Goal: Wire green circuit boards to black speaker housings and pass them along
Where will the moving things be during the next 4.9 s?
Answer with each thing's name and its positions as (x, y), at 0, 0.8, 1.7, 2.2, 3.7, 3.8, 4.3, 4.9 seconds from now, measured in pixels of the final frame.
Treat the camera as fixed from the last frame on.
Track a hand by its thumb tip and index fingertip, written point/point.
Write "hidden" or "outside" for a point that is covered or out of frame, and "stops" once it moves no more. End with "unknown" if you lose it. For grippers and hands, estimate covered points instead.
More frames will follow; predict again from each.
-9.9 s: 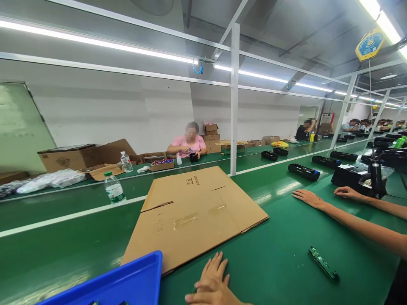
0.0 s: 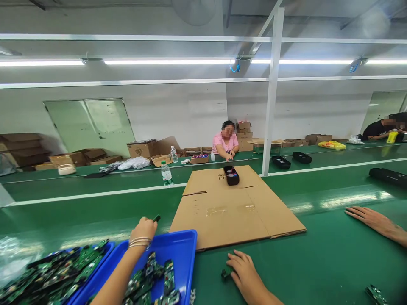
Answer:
black speaker housing: (231, 175) (231, 175) (231, 230) (263, 292) (262, 277) stops
green circuit board: (227, 273) (242, 289) (247, 299) (213, 253) (223, 276) (224, 275) (230, 280) (230, 281)
green circuit board: (155, 220) (138, 263) stops
left hand: (154, 226)/(151, 230) (225, 290)/(237, 279) outside (208, 257)/(216, 261) (232, 286)/(228, 266) (228, 280)/(229, 263) (231, 289)/(235, 269) (231, 290)/(234, 270)
right hand: (233, 274)/(225, 266) (236, 223)/(234, 219) (245, 238)/(240, 238) outside (260, 272)/(251, 277) (260, 267)/(252, 273) (240, 289)/(235, 298) (240, 291)/(234, 292)

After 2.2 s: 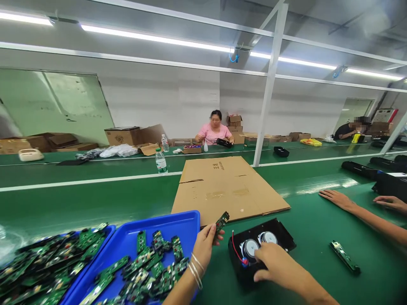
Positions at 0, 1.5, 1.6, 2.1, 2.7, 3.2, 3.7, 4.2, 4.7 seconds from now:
black speaker housing: (261, 248) (263, 234) (263, 234) (263, 234) (263, 234) (263, 234) (263, 234) (256, 244) (248, 250)
green circuit board: (221, 223) (230, 238) (231, 237) (237, 240) (236, 242) (234, 245) (232, 243) (227, 238) (224, 256)
left hand: (219, 224)/(222, 230) (239, 243)/(232, 232) (236, 239)/(233, 230) (239, 245)/(239, 233) (238, 246)/(238, 235) (237, 246)/(239, 236) (236, 242)/(236, 234) (227, 229)/(228, 238) (229, 270)/(231, 242)
right hand: (253, 276)/(256, 264) (261, 231)/(252, 237) (261, 228)/(253, 234) (245, 245)/(241, 252) (244, 247)/(240, 248) (243, 249)/(237, 249) (239, 248)/(238, 246) (252, 257)/(251, 264) (261, 243)/(248, 234)

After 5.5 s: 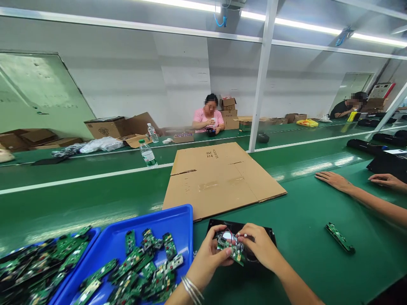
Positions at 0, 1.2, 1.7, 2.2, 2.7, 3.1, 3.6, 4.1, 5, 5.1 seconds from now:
green circuit board: (231, 249) (226, 244) (226, 243) (226, 246) (229, 248) (230, 247) (224, 241) (227, 240) stops
left hand: (234, 247)/(225, 230) (219, 238)/(214, 222) (223, 244)/(219, 225) (222, 242)/(221, 227) (226, 251)/(234, 233) (224, 252)/(233, 236) (217, 238)/(218, 227) (220, 241)/(220, 229) (223, 248)/(225, 227) (223, 248)/(226, 228)
right hand: (238, 236)/(234, 240) (235, 237)/(230, 243) (234, 244)/(230, 248) (232, 247)/(230, 253) (231, 252)/(226, 247) (233, 250)/(228, 250) (254, 277)/(241, 255) (235, 246)/(233, 251) (233, 249)/(236, 260) (232, 248)/(235, 258)

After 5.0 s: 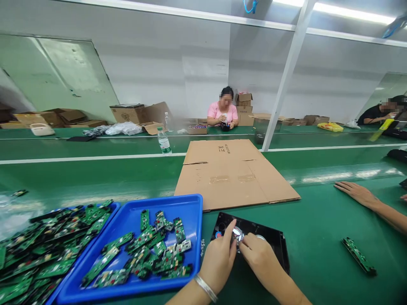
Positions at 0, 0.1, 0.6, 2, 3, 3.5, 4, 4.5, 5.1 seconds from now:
black speaker housing: (251, 239) (251, 239) (251, 239) hidden outside stops
black speaker housing: (225, 126) (225, 126) (225, 126) (225, 126) (231, 172) (236, 203) (269, 250) stops
green circuit board: hidden hidden hidden hidden (184, 232) (183, 235) (203, 228) (210, 218) (216, 210)
left hand: (231, 241)/(234, 221) (231, 241)/(235, 222) (232, 244)/(243, 227) (183, 233)/(187, 221) (173, 235)/(175, 226) (175, 234)/(174, 233) (200, 219)/(190, 217) unknown
right hand: (242, 243)/(243, 255) (242, 243)/(242, 253) (241, 240)/(237, 239) unknown

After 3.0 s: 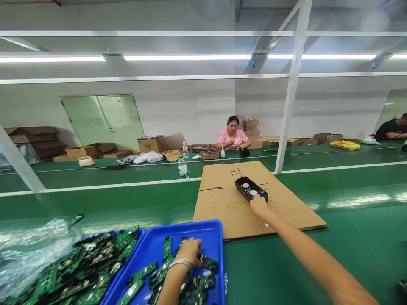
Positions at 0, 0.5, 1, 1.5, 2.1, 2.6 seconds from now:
black speaker housing: (251, 195) (258, 228) (303, 284) stops
green circuit board: (207, 262) (208, 262) (230, 252) (234, 244) (239, 236) (256, 246)
left hand: (197, 264)/(198, 254) (200, 261)/(200, 260) (227, 242)/(217, 241) unknown

